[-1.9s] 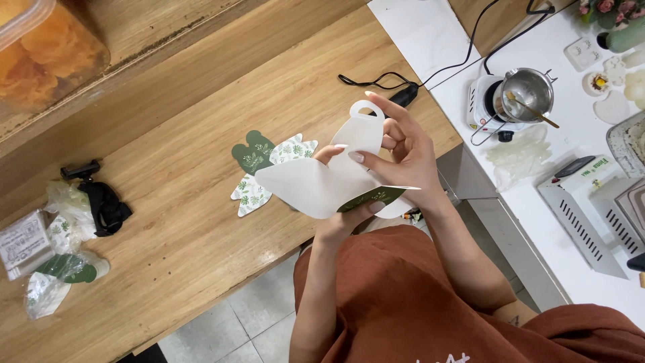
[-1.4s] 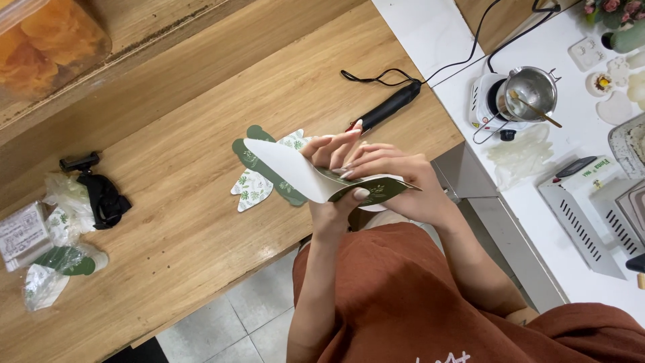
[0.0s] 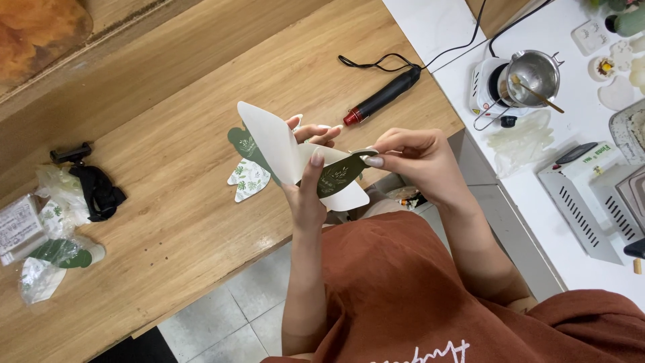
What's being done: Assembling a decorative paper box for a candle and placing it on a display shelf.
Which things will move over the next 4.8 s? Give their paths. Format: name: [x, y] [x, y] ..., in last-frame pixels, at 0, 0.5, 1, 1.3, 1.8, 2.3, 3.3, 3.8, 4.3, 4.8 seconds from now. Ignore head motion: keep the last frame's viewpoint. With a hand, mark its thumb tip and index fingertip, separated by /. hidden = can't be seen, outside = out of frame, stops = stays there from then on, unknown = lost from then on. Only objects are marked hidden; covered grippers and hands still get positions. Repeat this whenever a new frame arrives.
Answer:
green and white petal-shaped paper box: [317, 169] [318, 166] [325, 167] [334, 134] [316, 165] [309, 170] stops
left hand: [319, 153]/[295, 118] [318, 147]/[304, 118] [318, 146]/[305, 122] [321, 169]/[291, 148] [289, 183]/[275, 168] [283, 181]/[259, 177] [281, 190]/[274, 190] [289, 180]/[284, 174] [304, 178]/[297, 163] [287, 181]/[285, 176]
right hand: [375, 161]/[372, 155] [371, 154]/[374, 147] [372, 148]/[373, 144] [362, 126]/[362, 123] [330, 165]/[331, 160] [322, 166]/[322, 161] stops

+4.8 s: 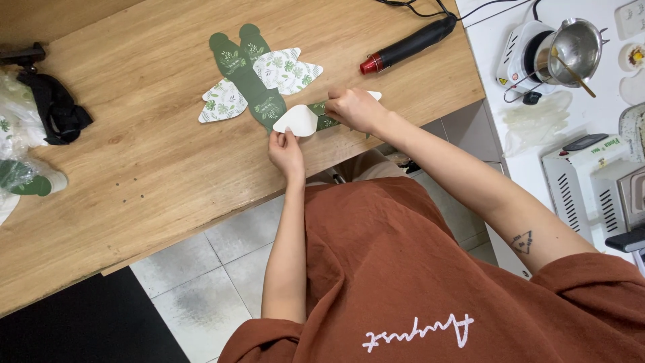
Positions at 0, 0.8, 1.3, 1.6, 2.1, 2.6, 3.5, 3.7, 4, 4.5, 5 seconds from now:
green and white petal-shaped paper box: [315, 117] [334, 131] [354, 145] [358, 144] [358, 143] [362, 152] [361, 146] [366, 144] [367, 140] [367, 133] [341, 119]
left hand: [287, 128]/[285, 122] [293, 101]/[286, 87] [323, 105]/[319, 83] [328, 102]/[325, 84] [336, 100]/[332, 85] [344, 104]/[341, 87] [360, 110]/[351, 85] [364, 102]/[355, 76] [365, 89]/[355, 64] [365, 78]/[349, 54] [312, 71]/[291, 39]
right hand: [327, 115]/[335, 112] [345, 93]/[347, 67] [347, 104]/[342, 90] [355, 104]/[348, 89] [358, 97]/[350, 80] [356, 84]/[343, 82] [365, 76]/[356, 76] [367, 67]/[355, 65] [366, 52]/[355, 47] [368, 47]/[351, 39] [396, 20]/[390, 20]

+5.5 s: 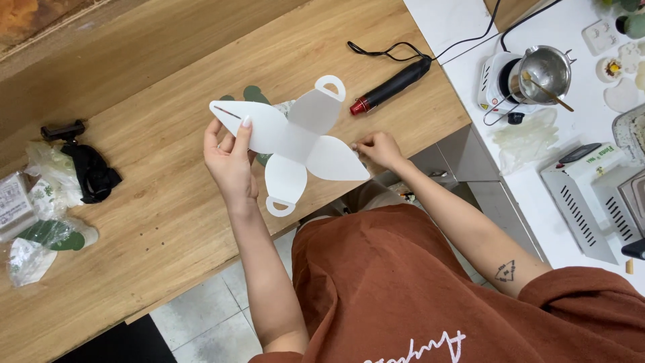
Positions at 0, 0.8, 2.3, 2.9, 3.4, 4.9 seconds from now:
green and white petal-shaped paper box: [296, 143] [320, 151] [355, 179] [357, 182] [363, 181] [364, 182]
left hand: [246, 123]/[225, 112] [272, 176]/[228, 188] [354, 131]/[348, 118] [359, 133]/[352, 124] [365, 137]/[364, 129] [367, 140]/[365, 124]
right hand: [354, 146]/[355, 146] [353, 114]/[350, 107] [365, 122]/[355, 114] [364, 122]/[360, 115] [381, 120]/[368, 120] [386, 126]/[381, 121]

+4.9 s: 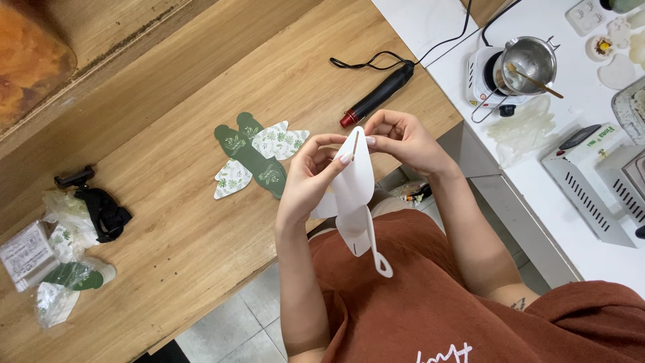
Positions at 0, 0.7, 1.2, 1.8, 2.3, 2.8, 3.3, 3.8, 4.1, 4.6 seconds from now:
green and white petal-shaped paper box: [352, 197] [339, 180] [303, 163] [317, 189] [307, 172] [312, 193] [325, 197] [305, 179] stops
left hand: [348, 156]/[345, 140] [339, 130]/[344, 125] [282, 114]/[292, 114] [314, 139]/[320, 139] [241, 205]/[235, 199] [262, 193]/[304, 175] [302, 190]/[320, 174] [312, 164]/[283, 151] [316, 166]/[276, 155] [319, 167]/[273, 159]
right hand: [367, 139]/[362, 135] [349, 141]/[355, 139] [351, 164]/[354, 163] [334, 168]/[324, 151] [340, 139]/[339, 139] [330, 153]/[329, 153] [322, 150]/[320, 148] [337, 164]/[331, 149] [336, 157]/[333, 150] [336, 155]/[331, 143]

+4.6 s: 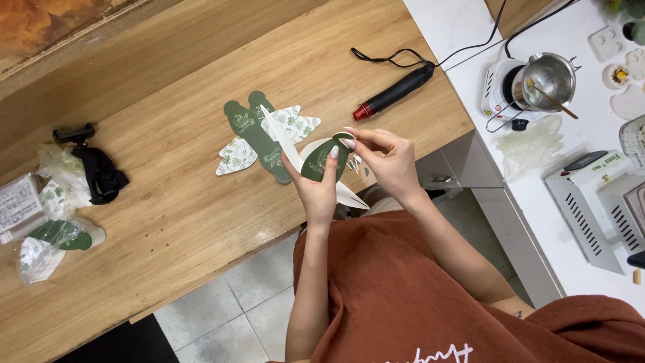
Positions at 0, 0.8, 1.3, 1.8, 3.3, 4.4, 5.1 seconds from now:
green and white petal-shaped paper box: [319, 163] [321, 166] [325, 163] [319, 177] [323, 168] stops
left hand: [333, 153]/[286, 140] [331, 154]/[286, 137] [326, 157]/[285, 144] [288, 180]/[264, 182] [316, 180]/[308, 166] [322, 177]/[315, 166] [324, 176]/[318, 165]
right hand: [353, 143]/[349, 130] [354, 144]/[348, 138] [350, 141]/[348, 135] [328, 168]/[326, 163] [324, 172]/[326, 169] [326, 172]/[327, 167] [332, 170]/[331, 152]

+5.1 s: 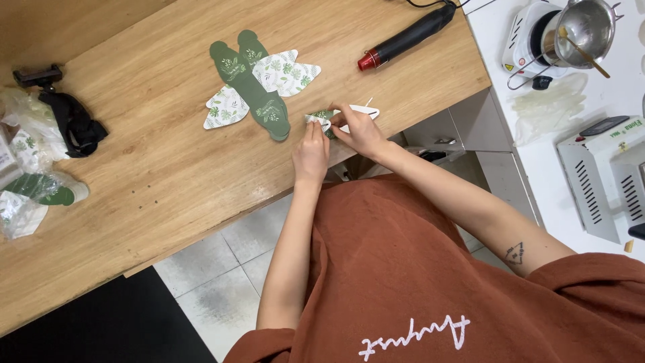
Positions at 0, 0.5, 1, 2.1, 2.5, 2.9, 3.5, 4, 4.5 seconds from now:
left hand: [323, 133]/[317, 121] [319, 129]/[318, 125] [316, 132]/[319, 126] [320, 132]/[319, 126] [314, 133]/[322, 126] [312, 133]/[322, 126] [318, 133]/[331, 124] [320, 132]/[326, 125] [331, 134]/[311, 108]
right hand: [332, 127]/[332, 106] [333, 126]/[330, 107] [340, 127]/[341, 118] [334, 123]/[336, 126] [334, 123]/[338, 127] [336, 122]/[339, 125] [337, 122]/[338, 125] [335, 120]/[337, 125] [369, 111]/[379, 106]

